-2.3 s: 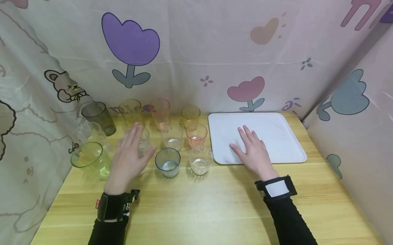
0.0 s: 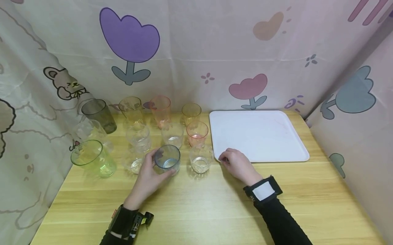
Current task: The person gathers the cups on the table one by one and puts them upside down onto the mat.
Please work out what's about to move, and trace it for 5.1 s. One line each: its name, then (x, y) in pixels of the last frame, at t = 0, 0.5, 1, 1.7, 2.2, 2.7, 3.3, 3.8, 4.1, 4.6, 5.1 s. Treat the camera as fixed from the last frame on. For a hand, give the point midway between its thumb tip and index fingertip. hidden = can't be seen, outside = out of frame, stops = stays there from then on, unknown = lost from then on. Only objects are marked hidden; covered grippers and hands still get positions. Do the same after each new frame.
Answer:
blue translucent cup: (168, 159) (164, 149) (171, 138) (187, 134) (193, 134) (203, 127) (246, 107) (269, 107) (276, 108) (280, 110) (277, 114)
left hand: (167, 162) (161, 151) (164, 142) (182, 136) (188, 137) (196, 132) (241, 157) (237, 166) stops
right hand: (224, 163) (225, 159) (223, 139) (205, 132) (208, 131) (221, 123) (265, 98) (281, 94) (287, 96) (290, 99) (288, 104)

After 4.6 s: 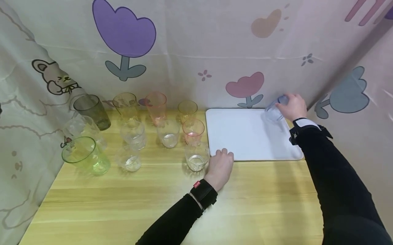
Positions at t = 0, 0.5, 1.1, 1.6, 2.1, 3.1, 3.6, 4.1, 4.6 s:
left hand: (231, 163) (231, 163) (230, 163) (231, 165) (238, 156) (191, 153) (193, 158) (197, 159) (197, 159)
right hand: (286, 98) (284, 103) (285, 98) (278, 94) (253, 105) (218, 157) stops

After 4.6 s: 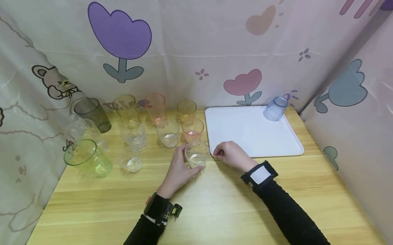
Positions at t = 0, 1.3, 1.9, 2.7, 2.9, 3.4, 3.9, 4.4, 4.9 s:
clear cup: (196, 154) (199, 143) (201, 141) (242, 112) (255, 110) (277, 112) (282, 121) stops
left hand: (197, 157) (197, 143) (201, 145) (222, 151) (224, 155) (224, 158) stops
right hand: (219, 158) (208, 148) (212, 145) (253, 111) (265, 105) (284, 104) (288, 113) stops

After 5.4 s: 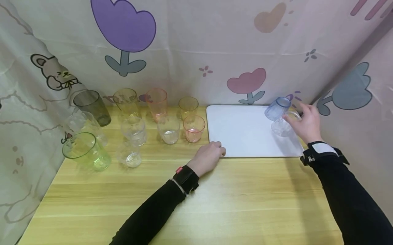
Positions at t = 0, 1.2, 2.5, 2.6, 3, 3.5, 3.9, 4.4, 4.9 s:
clear cup: (169, 130) (169, 130) (169, 128) (169, 128) (168, 127) (162, 125) (168, 122) (181, 128) (197, 131)
left hand: (224, 157) (195, 136) (171, 129) (171, 129) (170, 129) (162, 124) (165, 122) (178, 127) (195, 130)
right hand: (298, 109) (233, 133) (217, 156) unknown

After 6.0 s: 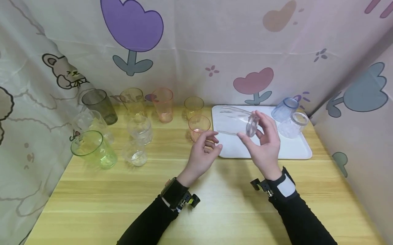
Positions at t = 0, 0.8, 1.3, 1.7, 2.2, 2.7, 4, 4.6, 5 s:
clear cup: (238, 122) (273, 131) (292, 136) (300, 142) stops
left hand: (223, 141) (228, 157) (228, 157) (228, 157) (228, 157) (227, 157) (217, 139) (198, 129) (199, 129)
right hand: (252, 122) (280, 123) (300, 128) (309, 131) (312, 134) (313, 134) (243, 138) (222, 155) (224, 157)

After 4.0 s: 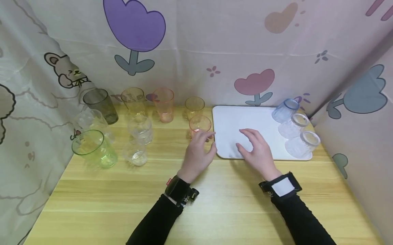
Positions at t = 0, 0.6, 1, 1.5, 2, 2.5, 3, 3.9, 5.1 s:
short pink translucent cup: (200, 127) (200, 127) (200, 128) (200, 127) (198, 126) (208, 127) (212, 129) (221, 123) (255, 107)
left hand: (218, 139) (199, 129) (200, 129) (200, 127) (200, 126) (201, 125) (207, 126) (220, 133) (228, 158)
right hand: (243, 138) (222, 155) (224, 158) (224, 158) (223, 152) (227, 136) (224, 134) (231, 129) (260, 100)

